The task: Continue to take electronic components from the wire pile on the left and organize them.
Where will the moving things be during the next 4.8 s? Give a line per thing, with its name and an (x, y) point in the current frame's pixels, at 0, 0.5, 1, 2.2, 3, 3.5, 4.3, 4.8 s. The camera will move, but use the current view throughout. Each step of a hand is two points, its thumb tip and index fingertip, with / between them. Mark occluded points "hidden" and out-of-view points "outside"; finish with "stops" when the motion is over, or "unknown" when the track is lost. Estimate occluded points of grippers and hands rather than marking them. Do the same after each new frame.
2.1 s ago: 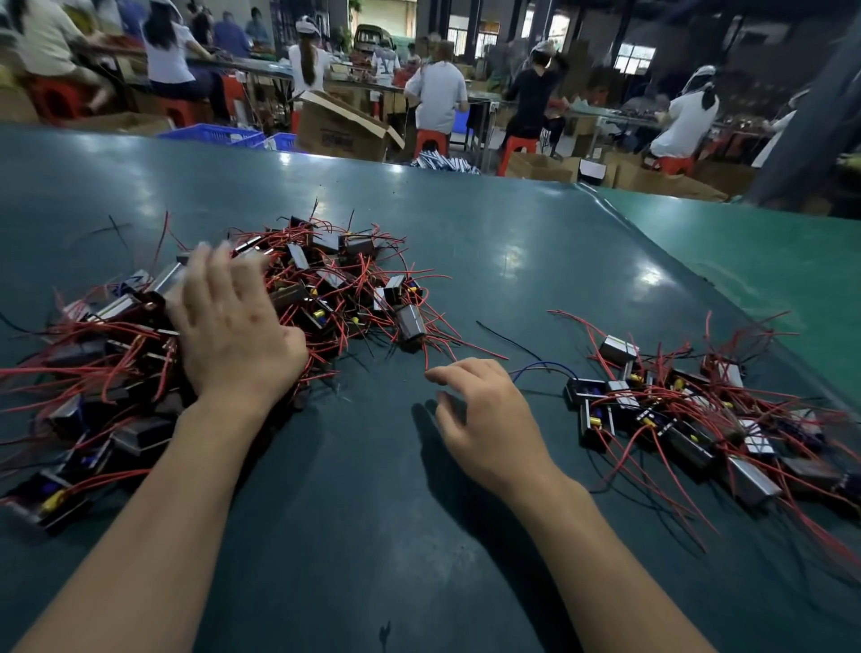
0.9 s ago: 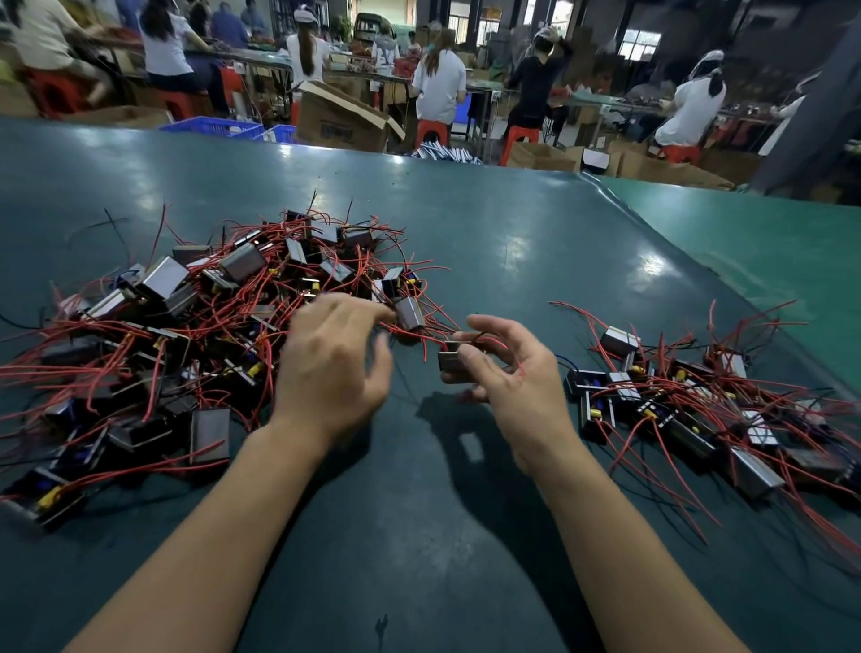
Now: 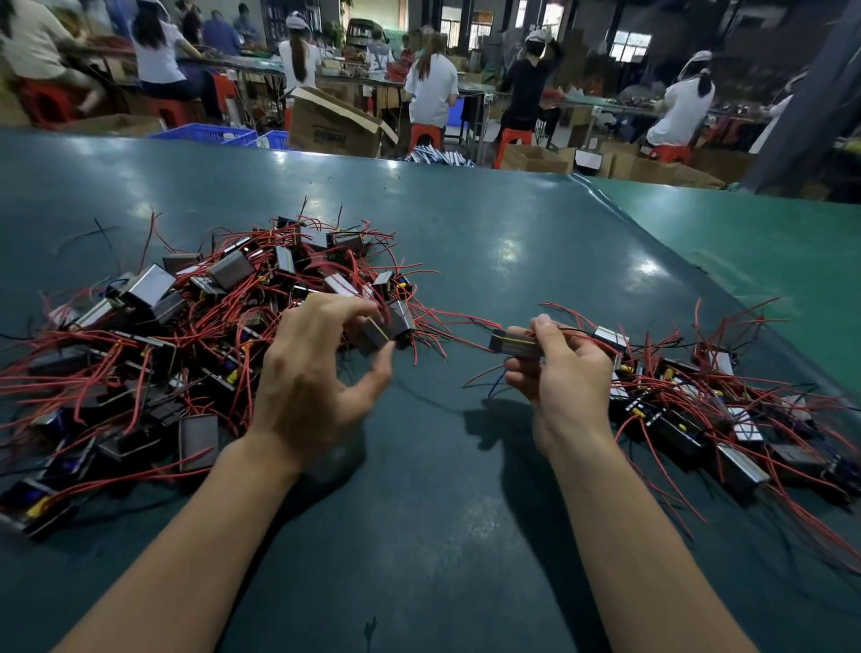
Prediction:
small black metal module with red wires: (515, 345) (487, 359) (517, 348) (493, 448) (459, 475) (460, 481) (453, 480) (445, 475)
small black metal module with red wires: (369, 334) (420, 434) (397, 423) hidden (425, 439) (420, 452) (405, 458) (404, 454)
left hand: (383, 339)/(365, 307) (388, 405)/(424, 395) (406, 380)/(407, 386) (432, 427)/(439, 417) (419, 381)/(406, 367) (432, 381)/(431, 381) (441, 391)/(439, 382) (437, 382)/(442, 379)
right hand: (537, 318)/(527, 326) (495, 344)/(497, 341) (540, 307)/(522, 311) (476, 363)/(471, 357) (455, 365)/(447, 362) (440, 367)/(443, 364) (447, 371)/(455, 370) (448, 367)/(452, 369)

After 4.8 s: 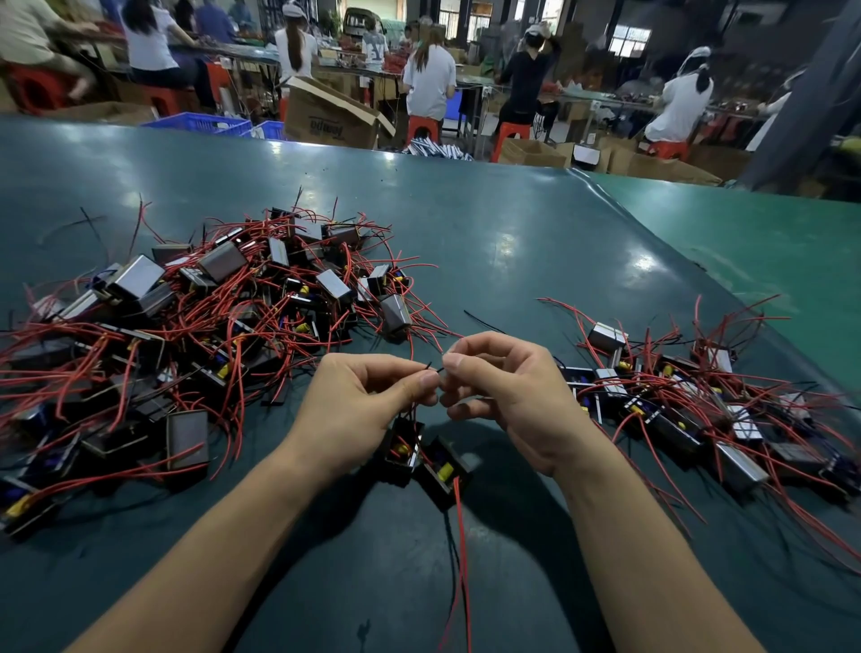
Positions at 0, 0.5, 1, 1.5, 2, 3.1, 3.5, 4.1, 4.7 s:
small black metal module with red wires: (441, 473) (442, 474) (441, 473) (440, 482) (437, 481) (435, 479) (432, 487) (424, 492) (410, 486)
small black metal module with red wires: (400, 451) (400, 455) (398, 455) (399, 461) (397, 461) (399, 457) (395, 462) (388, 468) hidden
left hand: (434, 378)/(438, 375) (435, 381)/(439, 382) (420, 377)/(439, 375) (434, 386)/(445, 382) (429, 376)/(441, 379) (432, 379)/(444, 386) (421, 387)/(436, 400) (422, 386)/(433, 399) (431, 388)/(440, 391)
right hand: (446, 362)/(449, 364) (457, 354)/(461, 361) (451, 375)/(452, 375) (449, 364)/(449, 359) (447, 357)/(447, 367) (442, 360)/(437, 374) (426, 363)/(450, 395) (445, 387)/(435, 375) (444, 375)/(454, 404)

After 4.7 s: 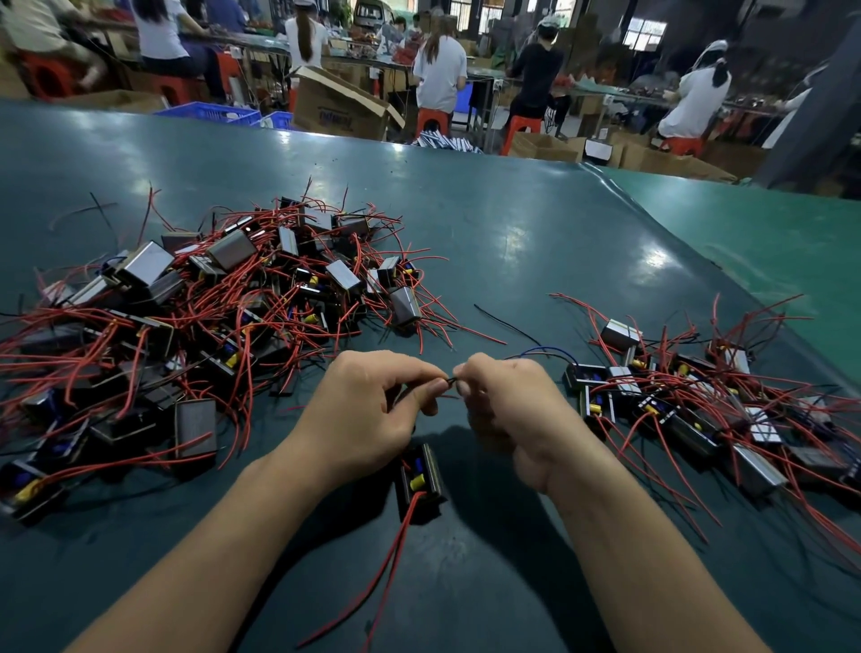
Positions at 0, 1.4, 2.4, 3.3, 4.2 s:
small black metal module with red wires: (420, 482) (437, 466) (438, 452) (424, 471) (416, 476)
small black metal module with red wires: hidden (413, 427) (410, 424) (401, 439) (398, 441)
left hand: (443, 382)/(452, 386) (411, 349)/(426, 363) (429, 361)/(434, 360) (434, 372)/(438, 377) (428, 376)/(437, 385)
right hand: (455, 370)/(466, 400) (458, 372)/(455, 374) (452, 355)/(453, 361) (450, 358)/(448, 363) (454, 376)/(445, 364)

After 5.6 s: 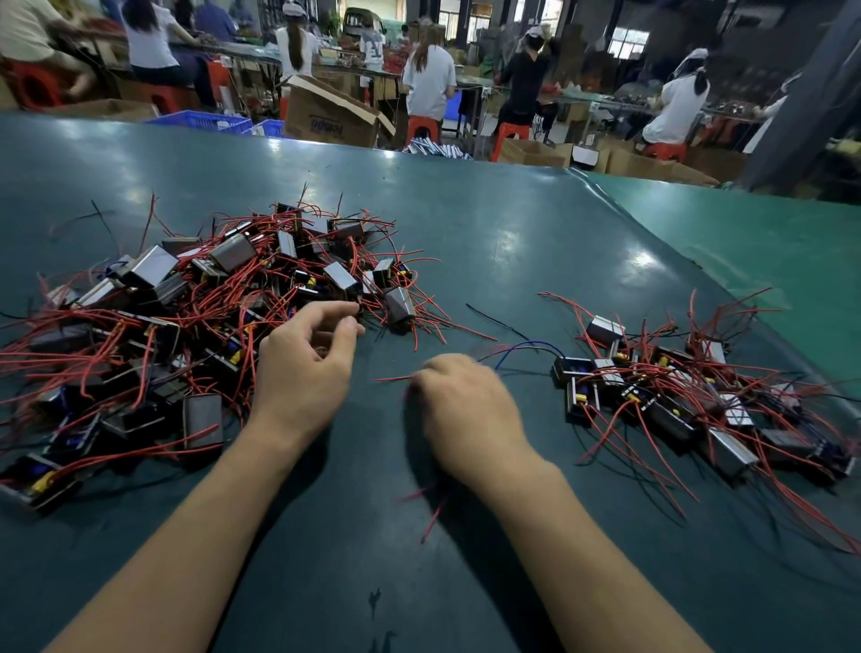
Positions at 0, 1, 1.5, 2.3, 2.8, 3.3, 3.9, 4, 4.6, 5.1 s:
small black metal module with red wires: hidden hidden hidden (287, 321) (445, 365) (473, 375) (474, 388) (472, 390) (469, 399) (466, 405)
small black metal module with red wires: hidden hidden hidden hidden hidden hidden (333, 363) (337, 359) (381, 374) (419, 386)
left hand: (349, 315)/(359, 304) (282, 336)/(229, 306) (265, 328)/(263, 293) (306, 311)/(292, 269) (370, 336)/(368, 314) (314, 349)/(242, 336) (324, 365)/(318, 308) (332, 361)/(324, 301) (378, 364)/(403, 328) (393, 355)/(390, 330)
right hand: (427, 392)/(413, 379) (467, 376)/(442, 387) (462, 377)/(438, 390) (470, 383)/(439, 388) (440, 360)/(446, 332) (463, 336)/(460, 341) (453, 343)/(455, 361) (450, 346)/(452, 367) (384, 397)/(404, 358) (446, 377)/(440, 341)

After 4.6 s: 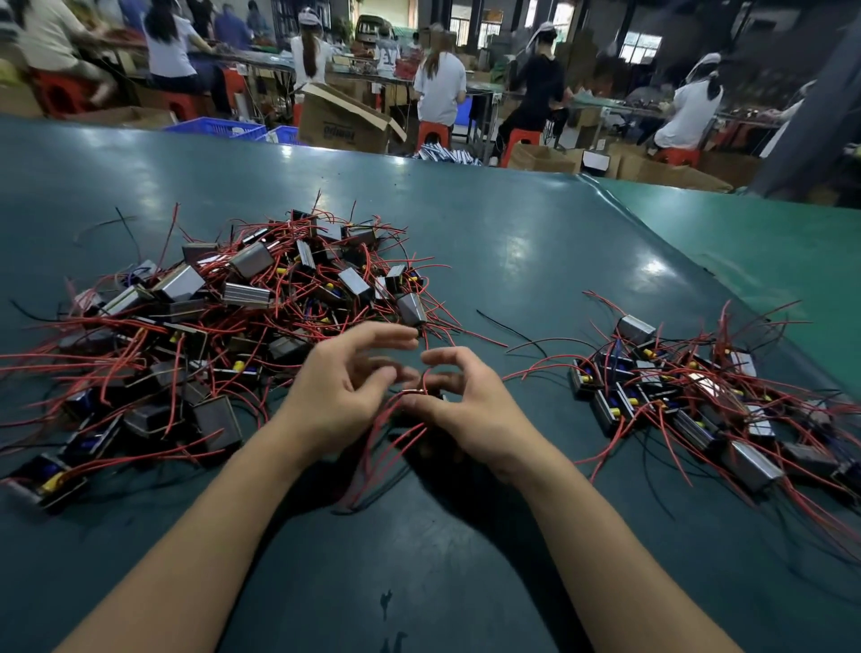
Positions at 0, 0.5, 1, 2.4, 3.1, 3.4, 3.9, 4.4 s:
small black metal module with red wires: (480, 404) (477, 411) (488, 389) (478, 422) (464, 436) (445, 443) (446, 452) (440, 477)
small black metal module with red wires: (393, 379) (430, 391) (435, 395) (404, 429) (379, 474) (380, 474) (378, 477) (372, 485)
left hand: (390, 369)/(416, 334) (405, 361)/(403, 336) (426, 408)/(438, 351) (413, 354)/(430, 355) (440, 384)/(444, 379) (434, 379)/(441, 384) (435, 384)/(440, 390) (447, 383)/(456, 388)
right hand: (396, 401)/(416, 363) (457, 383)/(451, 347) (477, 377)/(450, 340) (453, 360)/(449, 350) (442, 373)/(451, 359) (463, 374)/(454, 354) (454, 364)/(466, 364) (449, 377)/(459, 385)

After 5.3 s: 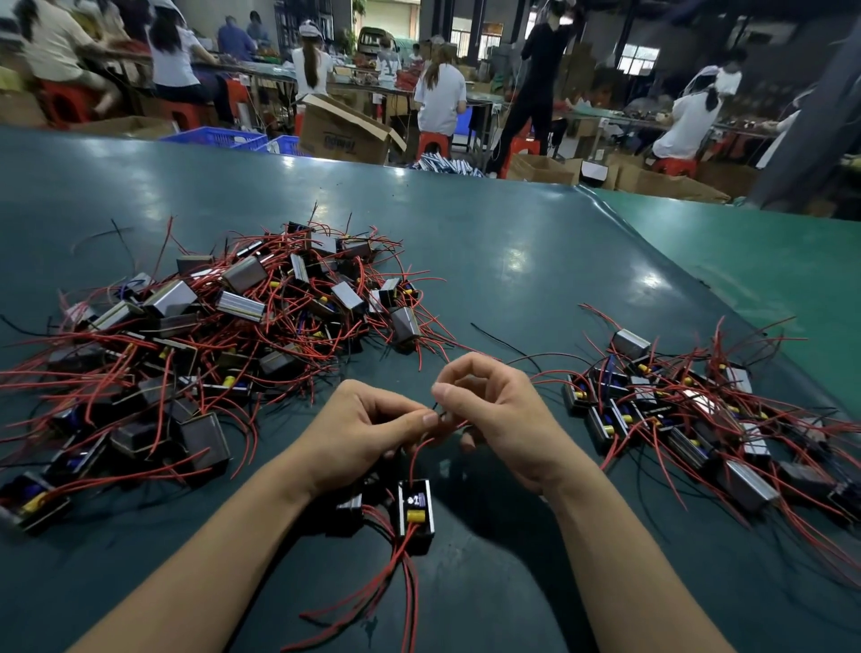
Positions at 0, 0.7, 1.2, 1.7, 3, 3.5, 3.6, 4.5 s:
small black metal module with red wires: (416, 510) (408, 493) (411, 494) (416, 492) (395, 521) (395, 520) (398, 518) (397, 486)
small black metal module with red wires: (346, 510) (342, 506) (349, 506) (343, 508) (327, 516) (328, 516) (328, 517) (337, 514)
left hand: (436, 416)/(446, 424) (423, 401)/(432, 408) (428, 401)/(438, 405) (430, 406)/(434, 406) (426, 432)/(416, 439) (432, 435)/(424, 442) (430, 436)/(424, 442) (428, 412)/(422, 419)
right hand: (432, 389)/(440, 390) (458, 359)/(457, 369) (438, 396)/(438, 398) (445, 381)/(448, 385) (431, 406)/(431, 412) (429, 403)/(448, 434) (428, 402)/(449, 434) (438, 393)/(449, 421)

